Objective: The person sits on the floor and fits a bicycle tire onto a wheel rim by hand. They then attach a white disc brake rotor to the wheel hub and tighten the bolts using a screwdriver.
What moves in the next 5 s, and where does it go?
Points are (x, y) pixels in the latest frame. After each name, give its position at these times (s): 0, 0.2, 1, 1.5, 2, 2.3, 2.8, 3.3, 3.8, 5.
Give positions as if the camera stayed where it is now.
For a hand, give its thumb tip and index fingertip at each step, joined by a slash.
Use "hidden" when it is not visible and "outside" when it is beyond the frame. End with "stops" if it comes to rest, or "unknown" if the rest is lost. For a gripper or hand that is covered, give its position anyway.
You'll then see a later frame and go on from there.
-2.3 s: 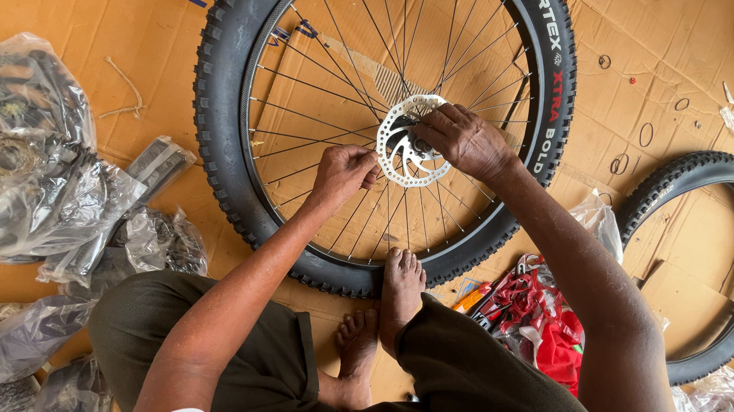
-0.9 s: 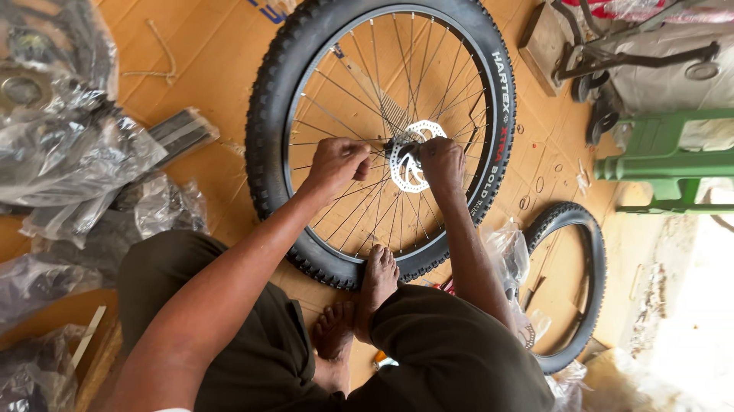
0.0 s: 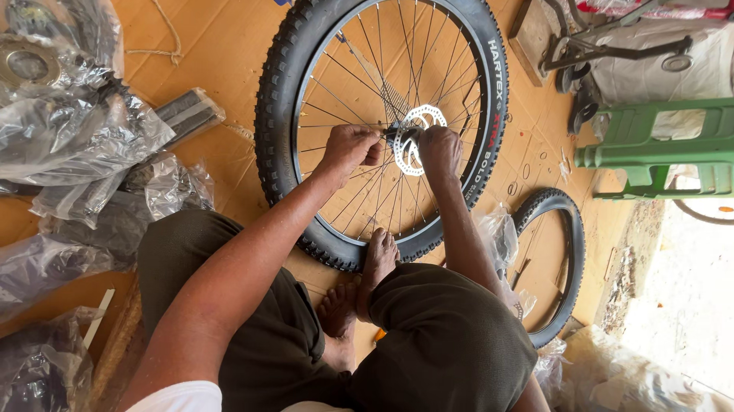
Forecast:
left hand: (377, 135)/(379, 143) (375, 136)/(376, 145) (368, 138)/(380, 149) (369, 145)/(372, 147) (365, 146)/(367, 150) stops
right hand: (422, 130)/(423, 140) (420, 126)/(425, 141) (368, 175)/(370, 162) (410, 161)/(410, 154) (440, 131)/(440, 125) (432, 130)/(434, 123) (431, 126)/(432, 121) (432, 123)/(433, 117) (431, 127)/(435, 126) (436, 130)/(436, 121)

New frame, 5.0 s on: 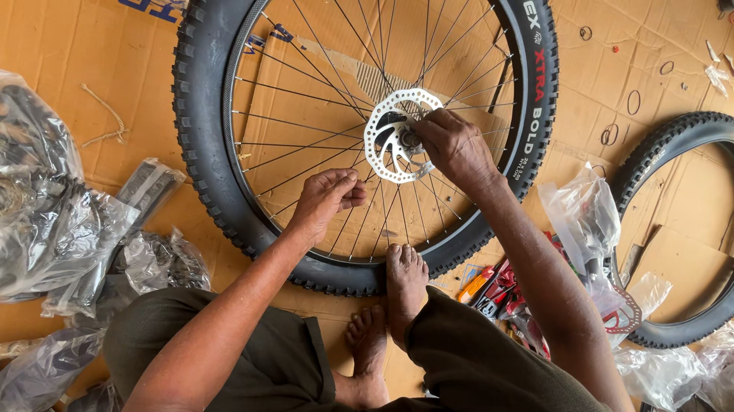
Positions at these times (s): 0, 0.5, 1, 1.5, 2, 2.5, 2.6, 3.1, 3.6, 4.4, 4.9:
left hand: (352, 176)/(357, 178) (351, 174)/(358, 177) (349, 173)/(356, 175) (346, 173)/(354, 171) (344, 173)/(352, 172) (345, 174)/(352, 175) (345, 174)/(352, 175) (344, 175)/(351, 176) (344, 176)/(351, 176) (343, 174)/(350, 176) (352, 169)/(373, 177)
right hand: (421, 135)/(418, 125) (417, 129)/(413, 127) (405, 127)/(406, 124) (404, 136)/(402, 129) (412, 139)/(401, 128) (408, 133)/(401, 125) (408, 135)/(400, 126) (412, 137)/(395, 126) (411, 137)/(404, 130) (400, 124)/(417, 131) (353, 214)/(350, 203)

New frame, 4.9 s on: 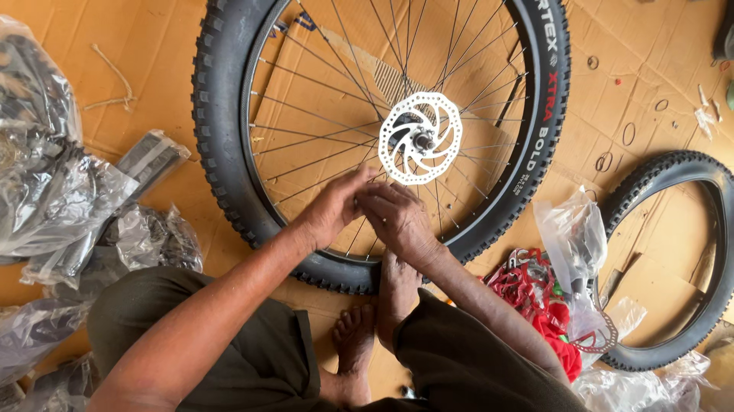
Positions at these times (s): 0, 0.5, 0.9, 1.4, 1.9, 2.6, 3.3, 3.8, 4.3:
left hand: (365, 169)/(383, 179) (365, 177)/(378, 165) (333, 152)/(356, 156) stops
right hand: (361, 215)/(360, 203) (381, 195)/(379, 186) (408, 146)/(410, 140) (404, 143)/(405, 135) (402, 141)/(406, 134) (405, 142)/(409, 134) (407, 144)/(413, 136) (411, 153)/(409, 140) (412, 154)/(410, 137)

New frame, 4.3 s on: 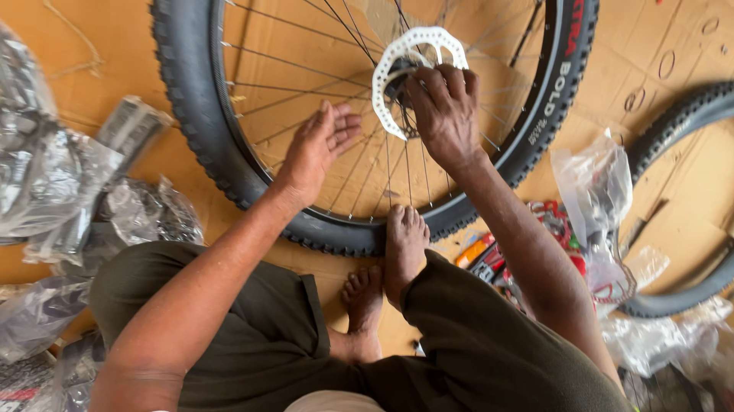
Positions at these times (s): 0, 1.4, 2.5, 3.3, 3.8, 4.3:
right hand: (412, 98)/(408, 78) (406, 90)/(411, 82) (470, 160)/(470, 161) (452, 157)/(452, 150) (413, 110)/(417, 103) (411, 108)/(416, 99)

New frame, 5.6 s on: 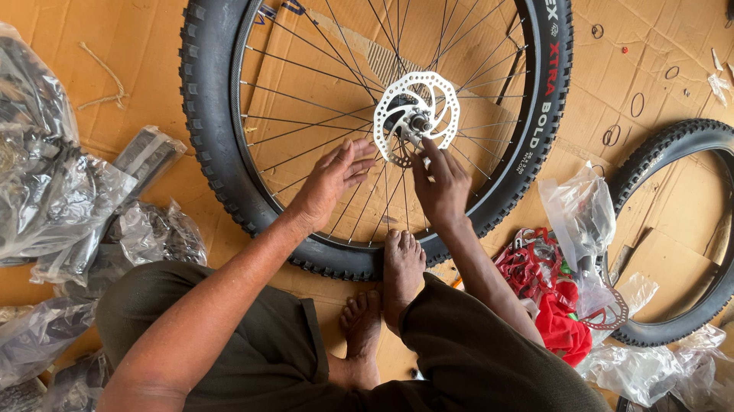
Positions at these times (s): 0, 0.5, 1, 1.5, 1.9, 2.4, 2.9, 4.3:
green T-handle screwdriver: hidden hidden hidden (514, 199) (428, 187) (432, 189) (432, 187) (437, 192)
left hand: (347, 147)/(372, 145) (211, 143)/(242, 117) (287, 152)/(291, 145) (316, 150)/(317, 140) (377, 165)/(369, 146) (388, 163)/(379, 159) (390, 163)/(382, 158) (391, 161)/(386, 156)
right hand: (415, 158)/(421, 146) (508, 242)/(510, 239) (446, 282)/(460, 282) (500, 207)/(513, 200) (432, 199)/(446, 188) (434, 200)/(448, 190) (426, 197)/(439, 179) (437, 185)/(448, 146)

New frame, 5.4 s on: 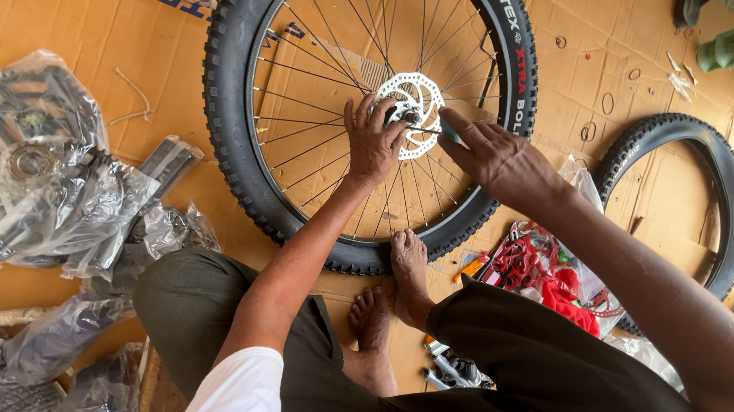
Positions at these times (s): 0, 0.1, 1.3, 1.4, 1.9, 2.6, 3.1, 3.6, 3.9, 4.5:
green T-handle screwdriver: (445, 132) (448, 127) (437, 133) (438, 137) (444, 138) (432, 133) (434, 136) (434, 133) (440, 143) (433, 144)
left hand: (407, 132)/(402, 129) (407, 133)/(403, 127) (407, 131)/(412, 122) (407, 131)/(412, 123) (409, 132)/(414, 123) (413, 134)/(408, 116) (410, 130)/(409, 123) (416, 138)/(405, 110) (410, 137)/(396, 98) (383, 106)/(381, 87)
right hand: (471, 147)/(442, 135) (452, 145)/(446, 130) (445, 137)/(440, 110) (441, 138)/(443, 101) (433, 151)/(433, 123) (428, 143)/(438, 120) (441, 146)/(440, 123) (453, 156)/(440, 136) (434, 163)/(458, 149) (439, 170)/(444, 154)

